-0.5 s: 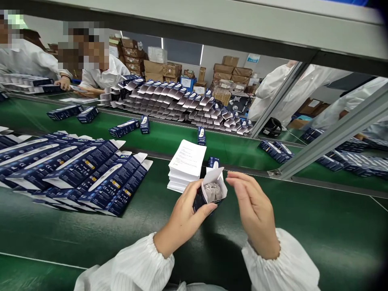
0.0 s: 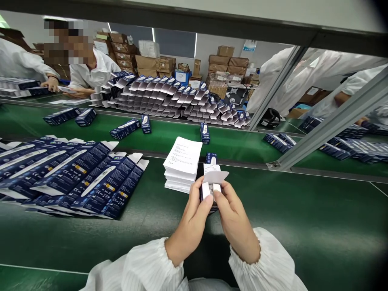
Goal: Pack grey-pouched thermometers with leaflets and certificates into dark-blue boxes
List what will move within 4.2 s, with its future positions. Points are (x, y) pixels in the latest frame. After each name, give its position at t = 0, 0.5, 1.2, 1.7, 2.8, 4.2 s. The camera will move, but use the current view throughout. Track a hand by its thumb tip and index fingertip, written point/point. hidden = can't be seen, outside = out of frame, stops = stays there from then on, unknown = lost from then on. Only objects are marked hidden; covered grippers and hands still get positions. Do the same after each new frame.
dark-blue thermometer box: (210, 194) (215, 200) (214, 198) (249, 163) (232, 137) (232, 137)
white instruction leaflet: (183, 154) (183, 154) (183, 154) (183, 154) (185, 156) (208, 217)
small red-stamped certificate: (212, 168) (212, 168) (212, 168) (212, 168) (212, 168) (211, 203)
left hand: (208, 195)/(207, 177) (209, 212)/(217, 194) (203, 211)/(209, 206) (199, 203)/(199, 188) (186, 174)/(196, 170) (200, 196)/(210, 195)
right hand: (217, 190)/(211, 178) (217, 212)/(213, 188) (223, 211)/(217, 207) (270, 164)/(267, 155) (238, 177)/(235, 173) (211, 216)/(210, 222)

